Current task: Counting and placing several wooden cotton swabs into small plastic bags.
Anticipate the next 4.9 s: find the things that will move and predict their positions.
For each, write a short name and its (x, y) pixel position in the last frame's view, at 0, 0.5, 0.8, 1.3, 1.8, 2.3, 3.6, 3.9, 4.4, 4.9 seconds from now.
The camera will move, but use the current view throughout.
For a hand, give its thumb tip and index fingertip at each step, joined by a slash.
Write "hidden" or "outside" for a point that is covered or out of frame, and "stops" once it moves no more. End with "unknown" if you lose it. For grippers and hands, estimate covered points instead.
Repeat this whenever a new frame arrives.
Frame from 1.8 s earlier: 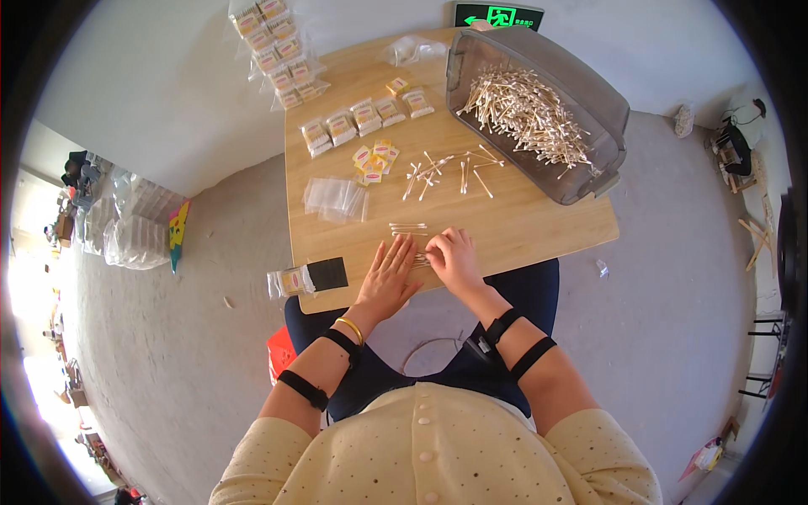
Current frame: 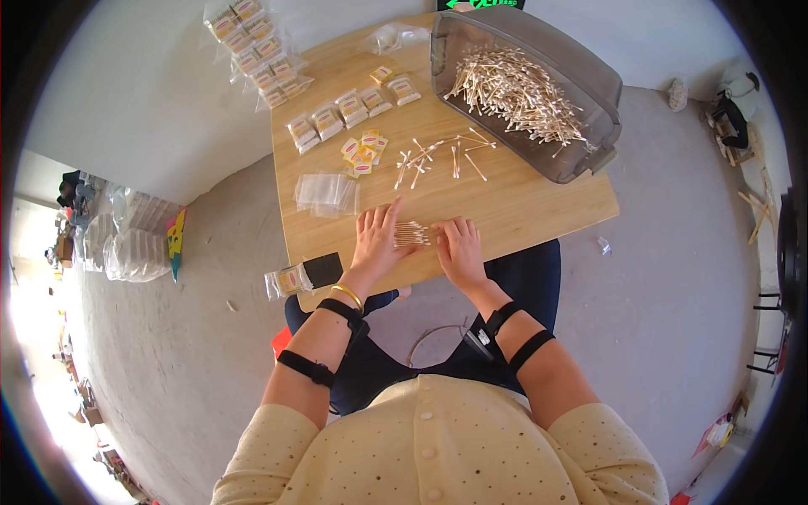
row of wooden cotton swabs: (413, 234) (402, 235) stops
single wooden cotton swab: hidden hidden hidden hidden (389, 228) (388, 226) (356, 272) (339, 289) hidden hidden
left hand: (415, 250)/(398, 194) (400, 256)/(371, 218) (409, 254)/(378, 217) (399, 257)/(378, 224) (383, 235)/(379, 232) (379, 232)/(374, 229) (347, 268)/(346, 259) (342, 281)/(343, 281) (252, 361)/(248, 357) (290, 345)/(287, 339)
right hand: (441, 240)/(436, 225) (409, 267)/(424, 220) (397, 259)/(409, 217) (405, 260)/(411, 213) (397, 260)/(406, 214) (398, 260)/(406, 214) (360, 282)/(363, 279) (360, 296)/(364, 289) (408, 294)/(406, 288) (439, 255)/(442, 249)

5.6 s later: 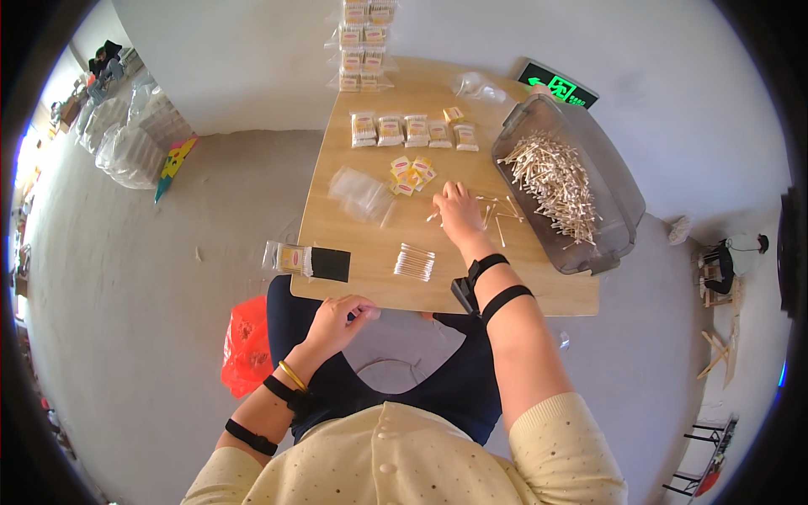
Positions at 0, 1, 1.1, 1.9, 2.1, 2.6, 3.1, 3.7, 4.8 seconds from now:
single wooden cotton swab: (436, 215) (416, 246) (416, 247) hidden hidden hidden hidden hidden hidden
left hand: (368, 314)/(371, 306) (383, 286)/(382, 264) (384, 285)/(382, 260) (409, 296)/(406, 252) (421, 281)/(419, 239) (421, 286)/(420, 245) (405, 291)/(385, 246) stops
right hand: (441, 209)/(437, 208) (423, 253)/(422, 243) (424, 254)/(423, 242) (418, 281)/(430, 248) (426, 287)/(442, 254) (424, 298)/(444, 263) (406, 289)/(428, 251) (417, 280)/(423, 249) (413, 289)/(414, 271)

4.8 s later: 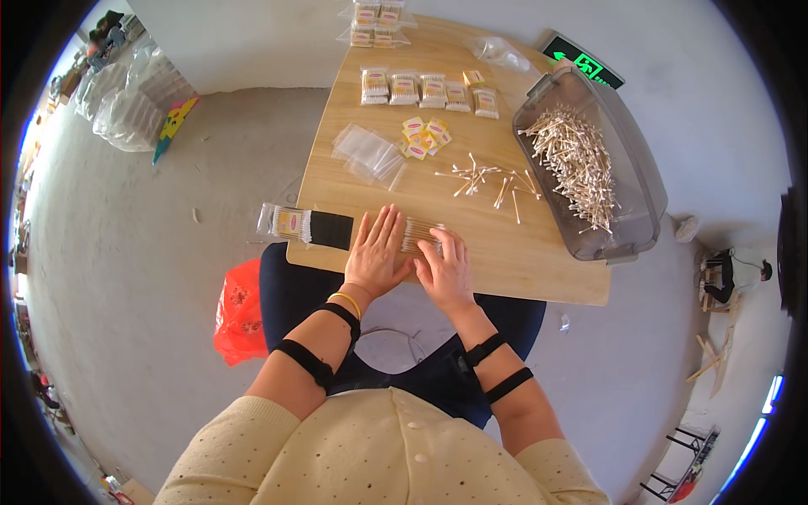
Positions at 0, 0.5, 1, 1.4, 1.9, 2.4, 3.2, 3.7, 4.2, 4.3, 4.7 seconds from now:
row of wooden cotton swabs: (420, 236) (418, 235) (417, 236) (418, 237) (417, 238) (412, 236) (342, 228) (325, 227) stops
left hand: (411, 259)/(399, 213) (410, 259)/(398, 215) (408, 260)/(399, 215) (409, 260)/(400, 214) (420, 259)/(398, 211) (423, 253)/(404, 212) (283, 199)/(276, 209) (275, 201)/(289, 211) (268, 195)/(280, 215) (261, 194)/(271, 215) (277, 195)/(278, 215)
right hand: (420, 261)/(422, 242) (422, 250)/(424, 237) (428, 241)/(426, 231) (432, 235)/(430, 221) (416, 258)/(440, 219) (407, 257)/(430, 220) (342, 243)/(359, 208) (325, 242)/(338, 206) (308, 247)/(336, 203) (320, 254)/(349, 209) (312, 256)/(342, 207)

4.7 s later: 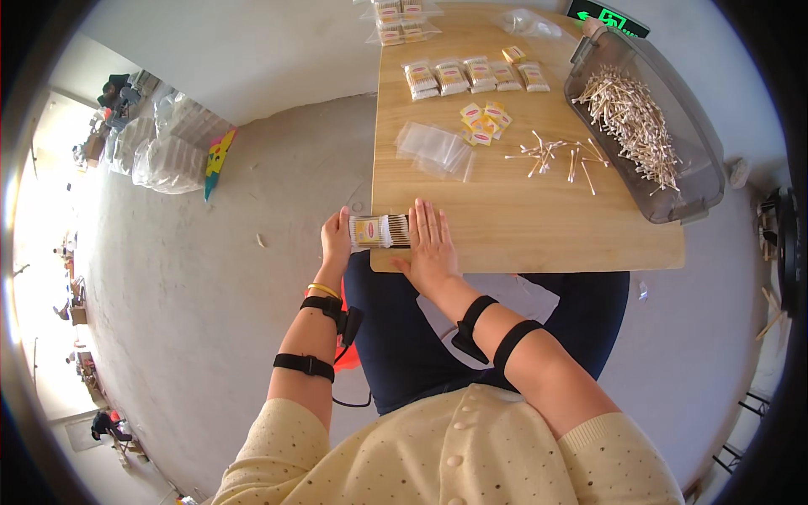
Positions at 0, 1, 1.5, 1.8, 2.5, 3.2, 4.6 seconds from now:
row of wooden cotton swabs: (398, 230) (381, 229) hidden hidden hidden hidden hidden
labeled plastic bag of cotton swabs: (369, 231) (367, 229) (354, 230) (357, 226) (314, 239) (502, 276) (508, 242)
left hand: (344, 206)/(349, 227) (349, 225)/(357, 225) (357, 222)/(359, 222) (360, 222)/(361, 222) (310, 239)/(318, 227) (496, 283)/(494, 260) (497, 230)/(482, 233)
right hand: (393, 262)/(415, 207) (396, 246)/(397, 214) (371, 241)/(370, 221) (382, 243)/(371, 232) (341, 239)/(343, 236) (522, 269)/(517, 259) (519, 230)/(521, 226)

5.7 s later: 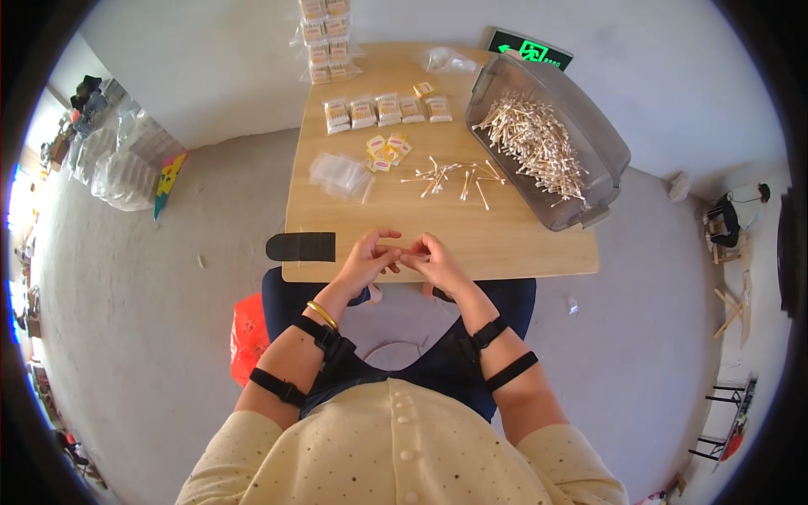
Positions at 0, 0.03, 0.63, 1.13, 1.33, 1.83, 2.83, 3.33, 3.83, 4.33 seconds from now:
labeled plastic bag of cotton swabs: (399, 258) (400, 257) (413, 256) (419, 263) (433, 286) (415, 322) (432, 134) (409, 103) stops
empty clear plastic bag: hidden hidden hidden hidden hidden hidden hidden hidden (364, 155) (363, 201)
left hand: (400, 250)/(399, 235) (401, 250)/(400, 234) (421, 271)/(421, 251) (405, 268)/(404, 244) (419, 298)/(417, 260) (421, 319)/(419, 276) (365, 235)/(362, 227) (367, 238)/(365, 231) (374, 232)/(371, 226) (356, 202)/(364, 203)
right hand: (402, 257)/(411, 253) (402, 256)/(411, 251) (430, 242)/(432, 243) (452, 263)/(454, 254) (439, 279)/(438, 260) (414, 288)/(405, 272) (438, 146)/(439, 151) (398, 122)/(407, 121) (369, 162)/(378, 163) (364, 199)/(368, 210)

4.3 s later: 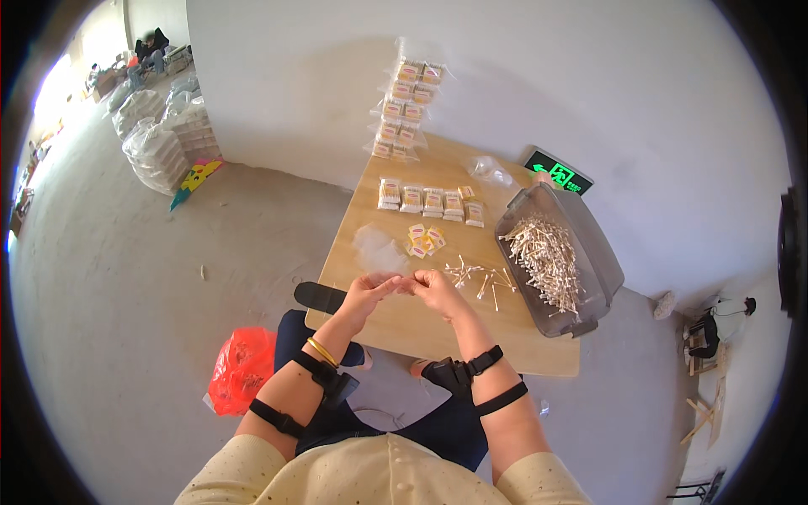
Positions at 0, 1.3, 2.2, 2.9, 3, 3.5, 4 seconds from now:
empty clear plastic bag: (400, 278) (389, 325) (391, 344) (369, 349) (361, 344) (283, 292) (303, 290)
left hand: (397, 278)/(400, 280) (384, 306)/(385, 326) (389, 352)/(399, 313) (374, 366)/(380, 328) (368, 362)/(371, 325) (286, 306)/(285, 279) (304, 309)/(311, 280)
right hand: (403, 277)/(400, 286) (392, 331)/(401, 340) (390, 333)/(393, 337) (369, 330)/(362, 336) (363, 332)/(358, 335) (394, 345)/(393, 350) (388, 346)/(387, 352)

